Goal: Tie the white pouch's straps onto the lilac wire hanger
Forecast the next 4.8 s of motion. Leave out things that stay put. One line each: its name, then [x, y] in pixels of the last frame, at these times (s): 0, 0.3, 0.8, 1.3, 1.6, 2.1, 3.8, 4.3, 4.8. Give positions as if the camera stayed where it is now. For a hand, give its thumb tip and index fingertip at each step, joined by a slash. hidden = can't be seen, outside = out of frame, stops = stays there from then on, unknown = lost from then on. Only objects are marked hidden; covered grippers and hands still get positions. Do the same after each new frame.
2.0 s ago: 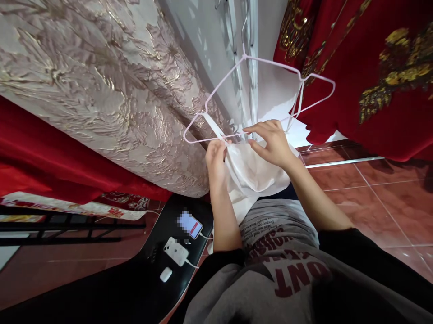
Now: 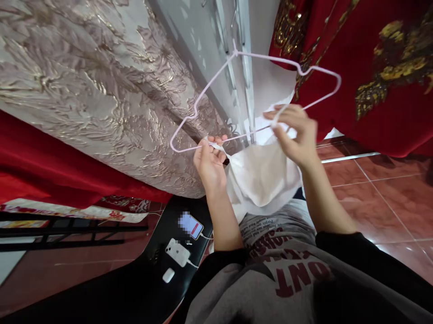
white fabric pouch with straps: [262, 176] [246, 174] [249, 177] [253, 175] [270, 164] [251, 171] [260, 166] [240, 174] [243, 175]
left hand: [203, 136]/[213, 141] [171, 156]/[174, 147] [193, 113]/[196, 122] [191, 136]/[202, 140] [185, 138]/[195, 142] [187, 137]/[198, 144] [196, 132]/[208, 138] [188, 145]/[190, 143] [192, 117]/[188, 119]
right hand: [275, 124]/[266, 125] [260, 132]/[254, 136] [256, 137]/[255, 135] [274, 128]/[269, 123] [332, 75]/[329, 78] [273, 100]/[269, 102] [265, 96]/[260, 88] [252, 138]/[245, 134] [254, 140]/[252, 136]

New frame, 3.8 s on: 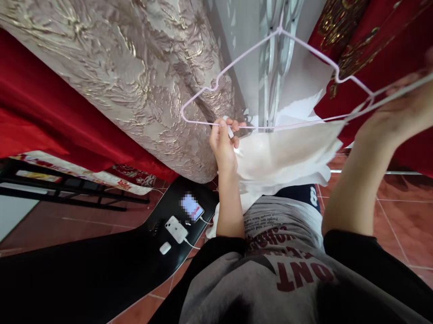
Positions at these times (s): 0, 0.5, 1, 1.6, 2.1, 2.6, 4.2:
lilac wire hanger: [276, 81] [278, 81] [282, 84] [284, 80] [287, 80] [280, 79] [285, 78]
white fabric pouch with straps: [281, 160] [256, 165] [260, 167] [266, 168] [292, 162] [269, 169] [273, 157]
left hand: [220, 113]/[231, 122] [209, 126]/[210, 125] [220, 96]/[216, 98] [217, 118]/[225, 124] [211, 121]/[221, 127] [213, 114]/[221, 125] unknown
right hand: [307, 84]/[300, 75] [277, 129]/[270, 125] [280, 132]/[277, 129] [281, 137]/[276, 126] [416, 67]/[416, 69] [350, 86]/[361, 63] [285, 137]/[274, 121]

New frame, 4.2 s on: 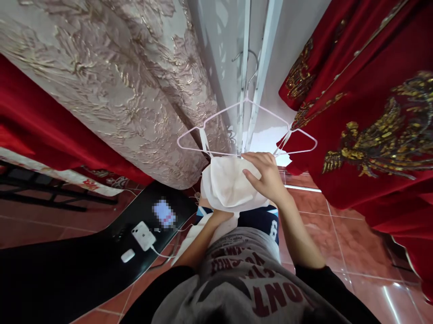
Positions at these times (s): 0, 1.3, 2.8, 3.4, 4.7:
lilac wire hanger: [247, 129] [248, 128] [232, 131] [235, 131] [240, 134]
white fabric pouch with straps: [233, 184] [230, 194] [228, 197] [240, 196] [226, 198]
right hand: [244, 170]/[238, 157] [240, 166]/[237, 155] [265, 160]/[268, 149] [333, 161]/[342, 148] [256, 166]/[242, 156]

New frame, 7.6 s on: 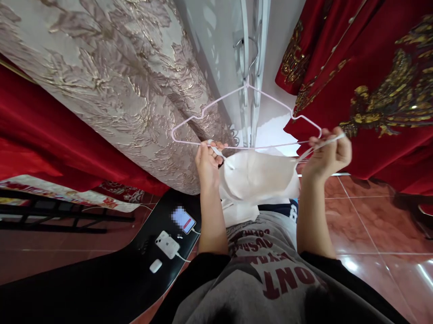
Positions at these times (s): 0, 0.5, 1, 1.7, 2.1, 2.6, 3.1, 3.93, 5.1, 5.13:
lilac wire hanger: [246, 117] [253, 118] [256, 118] [252, 118] [254, 115] [256, 116] [253, 115] [263, 115] [255, 117] [255, 117]
white fabric pouch with straps: [256, 179] [238, 178] [247, 181] [260, 177] [251, 177] [248, 178] [249, 177] [257, 182] [238, 180] [238, 180]
left hand: [205, 137]/[214, 147] [177, 152]/[173, 143] [204, 120]/[205, 128] [193, 139]/[207, 149] [208, 141]/[222, 145] [175, 140]/[188, 128] [195, 142]/[200, 147] [194, 144]/[202, 149] [199, 117]/[195, 114] [200, 119]/[196, 117]
right hand: [328, 134]/[324, 121] [265, 145]/[260, 150] [264, 150]/[260, 153] [318, 115]/[313, 118] [264, 138]/[262, 120] [253, 161]/[247, 146] [287, 135]/[294, 116] [302, 135]/[301, 128] [270, 149]/[267, 140] [270, 149]/[266, 140]

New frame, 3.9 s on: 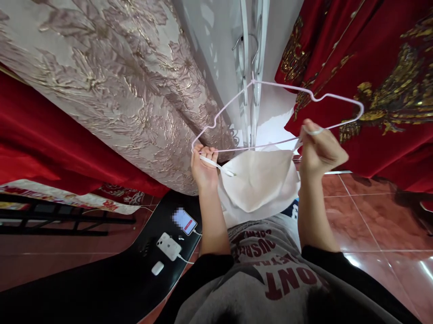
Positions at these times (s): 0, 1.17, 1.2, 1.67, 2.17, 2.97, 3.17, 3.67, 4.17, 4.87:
lilac wire hanger: [264, 114] [256, 116] [255, 116] [254, 118] [255, 114] [253, 113] [253, 117] [251, 118] [243, 115] [255, 116]
white fabric pouch with straps: [258, 183] [240, 181] [239, 181] [243, 183] [253, 180] [252, 177] [248, 178] [244, 180] [251, 178] [260, 186]
left hand: [193, 145]/[202, 150] [198, 117]/[194, 115] [200, 119]/[196, 118] [206, 122]/[201, 119] [207, 143]/[210, 148] [216, 148]/[212, 149] [222, 151]/[217, 147] [170, 129]/[167, 121] [213, 138]/[219, 147] [220, 138]/[224, 147]
right hand: [305, 135]/[304, 127] [272, 149]/[268, 140] [271, 149]/[267, 140] [262, 153]/[261, 147] [292, 143]/[303, 121] [263, 139]/[256, 124] [249, 154]/[243, 147] [255, 155]/[244, 150] [275, 144]/[280, 126] [299, 143]/[290, 137]

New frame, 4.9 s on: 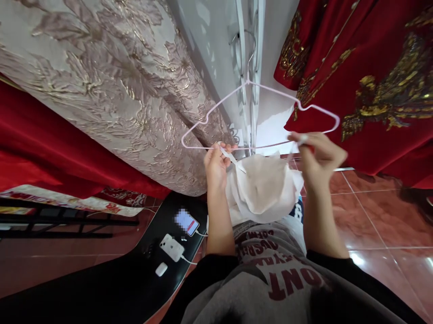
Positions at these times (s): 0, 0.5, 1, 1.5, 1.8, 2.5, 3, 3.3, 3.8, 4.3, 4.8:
lilac wire hanger: [254, 115] [253, 116] [253, 117] [247, 116] [249, 117] [248, 116] [241, 115] [241, 116] [249, 115] [254, 115] [257, 115]
white fabric pouch with straps: [261, 186] [235, 181] [245, 185] [258, 177] [255, 181] [248, 185] [241, 181] [250, 181] [257, 186] [238, 180] [247, 181]
left hand: [219, 138]/[223, 148] [176, 146]/[170, 143] [183, 123]/[197, 134] [190, 143]/[200, 148] [197, 144]/[206, 149] [173, 146]/[184, 131] [202, 143]/[213, 148] [201, 142]/[211, 150] [209, 143]/[218, 150] [181, 145]/[167, 135] [205, 133]/[201, 132]
right hand: [300, 142]/[291, 136] [267, 145]/[255, 147] [261, 150]/[252, 153] [326, 123]/[329, 115] [296, 110]/[302, 109] [251, 157]/[243, 146] [253, 158]/[251, 140] [280, 127]/[277, 132] [272, 150]/[267, 144] [266, 147]/[263, 149] [265, 150]/[262, 153]

